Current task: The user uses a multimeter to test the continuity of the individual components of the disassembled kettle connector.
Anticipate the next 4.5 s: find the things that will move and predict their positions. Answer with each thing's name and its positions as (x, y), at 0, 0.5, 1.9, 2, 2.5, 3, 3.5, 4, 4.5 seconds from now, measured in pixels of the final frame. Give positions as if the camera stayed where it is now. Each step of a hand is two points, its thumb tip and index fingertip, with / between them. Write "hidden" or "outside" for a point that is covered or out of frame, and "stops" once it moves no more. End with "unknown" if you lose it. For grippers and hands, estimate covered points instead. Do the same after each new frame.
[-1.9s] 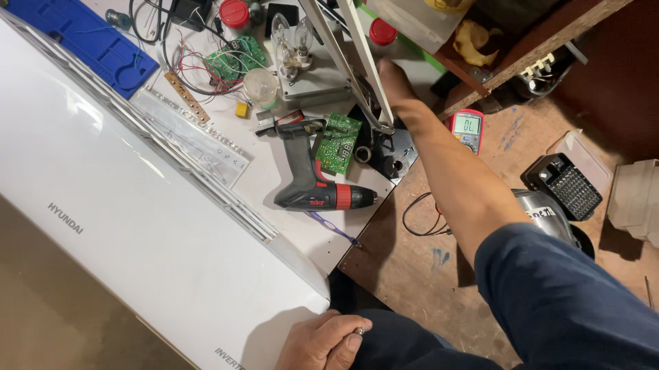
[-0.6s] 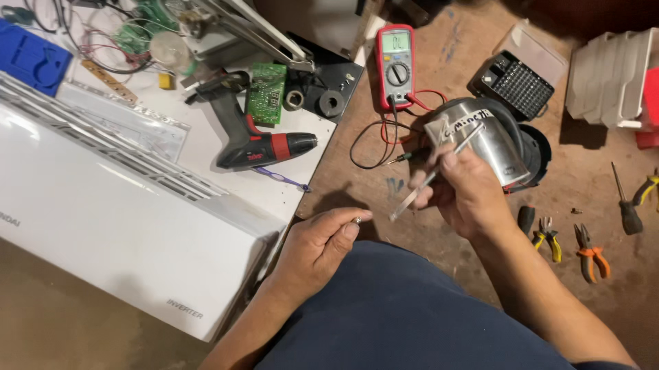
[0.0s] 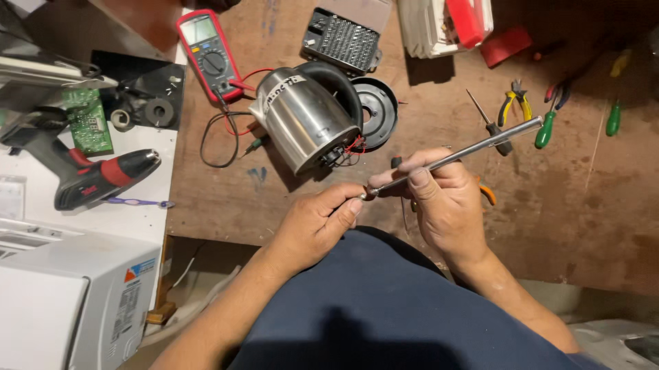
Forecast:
long steel socket rod: (456, 156) (496, 145) (483, 145) (483, 147) (498, 140) (506, 147) (445, 98) (439, 121) (441, 124)
small metal socket bit: (362, 196) (423, 191) (417, 200) (416, 200) (417, 200) (421, 205) (419, 209) (383, 200) (370, 205)
left hand: (359, 207)/(373, 197) (420, 200)/(431, 193) (416, 209)/(426, 199) (413, 208)/(425, 199) (417, 206)/(429, 196) (418, 210)/(431, 202) (418, 212)/(426, 207) (384, 210)/(390, 199) (371, 213)/(375, 214)
right hand: (416, 174)/(405, 173) (469, 163)/(452, 167) (464, 165)/(449, 171) (460, 168)/(447, 173) (481, 160)/(463, 167) (488, 169)/(464, 177) (447, 127)/(452, 132) (457, 149)/(464, 138) (499, 172)/(496, 168)

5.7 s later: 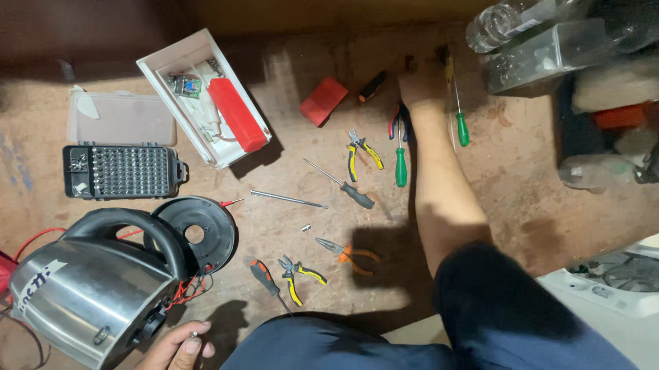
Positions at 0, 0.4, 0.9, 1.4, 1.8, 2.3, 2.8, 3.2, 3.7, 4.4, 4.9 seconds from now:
small metal socket bit: (195, 335) (201, 345) outside outside outside outside (142, 369) (174, 328) (172, 318) (129, 324) hidden
small black screwdriver: hidden (270, 291) outside outside (265, 262) (303, 209) (304, 203) stops
red and grey precision screwdriver: hidden hidden hidden hidden hidden hidden (196, 366) (219, 338) (212, 335) (171, 342) (165, 331)
left hand: (197, 349)/(208, 336) (203, 356)/(215, 340) outside/(206, 369) outside outside outside outside/(164, 359) outside/(167, 357) (129, 335)/(118, 295) (93, 320)/(91, 281) (92, 321)/(91, 282)
right hand: (395, 56)/(420, 50) (296, 282)/(289, 269) outside/(241, 348) outside (276, 273)/(277, 258) (308, 233)/(314, 215) outside (239, 355)/(236, 354) (227, 355)/(227, 350) (181, 366)/(188, 354) (176, 350)/(185, 356)

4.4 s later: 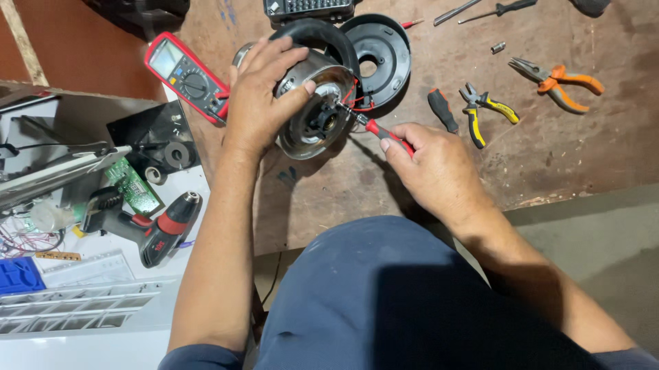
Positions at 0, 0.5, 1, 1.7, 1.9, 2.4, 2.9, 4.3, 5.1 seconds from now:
red and grey precision screwdriver: (377, 128) (368, 123) (370, 116) (370, 109) (370, 107) (369, 106) (368, 102) (372, 103) (378, 108)
left hand: (314, 95)/(308, 60) (316, 89)/(310, 60) (319, 83)/(310, 55) (319, 75)/(310, 55) stops
right hand: (389, 149)/(390, 147) (381, 139)/(385, 151) (384, 131)/(397, 144) (378, 127)/(379, 112) (385, 109)/(379, 114) (384, 103)/(378, 110) (381, 112)/(380, 97) (377, 117)/(379, 99) (390, 113)/(385, 119)

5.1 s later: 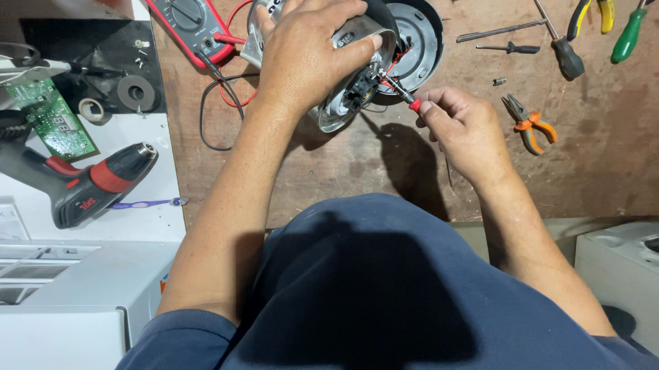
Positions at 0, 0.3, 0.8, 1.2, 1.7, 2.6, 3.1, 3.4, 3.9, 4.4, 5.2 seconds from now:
small metal socket bit: (382, 75) (424, 73) (392, 86) (371, 76) (371, 75) (371, 75) (370, 76) (367, 82) (379, 83) (377, 64) (334, 16)
red and grey precision screwdriver: (414, 103) (447, 107) (421, 116) (400, 110) (401, 103) (399, 106) (402, 121) (402, 104) (414, 118) (418, 99) (389, 19)
stainless steel electric kettle: (327, 58) (328, 55) (325, 56) (324, 57) (322, 58) (327, 50) (333, 47) (336, 45) (333, 42) (337, 36) (306, 11)
left hand: (377, 47)/(369, 22) (375, 65)/(365, 26) (372, 58)/(362, 22) (373, 57)/(363, 21) (373, 55)/(362, 20) (373, 57)/(363, 17) (369, 59)/(361, 21) (372, 60)/(363, 21) (354, 39)/(350, 1) outside outside
right hand: (426, 111)/(417, 115) (453, 120)/(446, 119) (431, 130)/(422, 121) (413, 117)/(399, 119) (407, 115)/(402, 105) (402, 125)/(396, 124) (402, 120)/(379, 125) (398, 123)/(398, 103) (416, 141)/(414, 118) (426, 120)/(421, 98) (407, 38)/(401, 25)

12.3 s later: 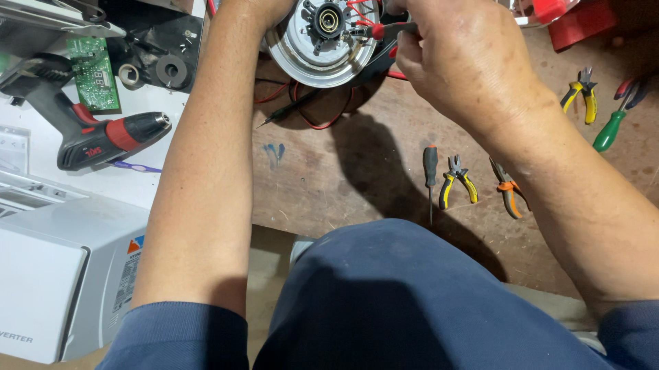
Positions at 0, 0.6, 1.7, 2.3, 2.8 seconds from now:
small metal socket bit: (349, 34) (374, 110) (361, 51) (352, 30) hidden
red and grey precision screwdriver: (385, 32) (414, 112) (414, 76) (384, 47) (382, 45)
right hand: (424, 44)/(407, 16) (437, 122)/(434, 113) (427, 100)/(437, 84) (413, 82)/(399, 61) (381, 86)/(392, 34)

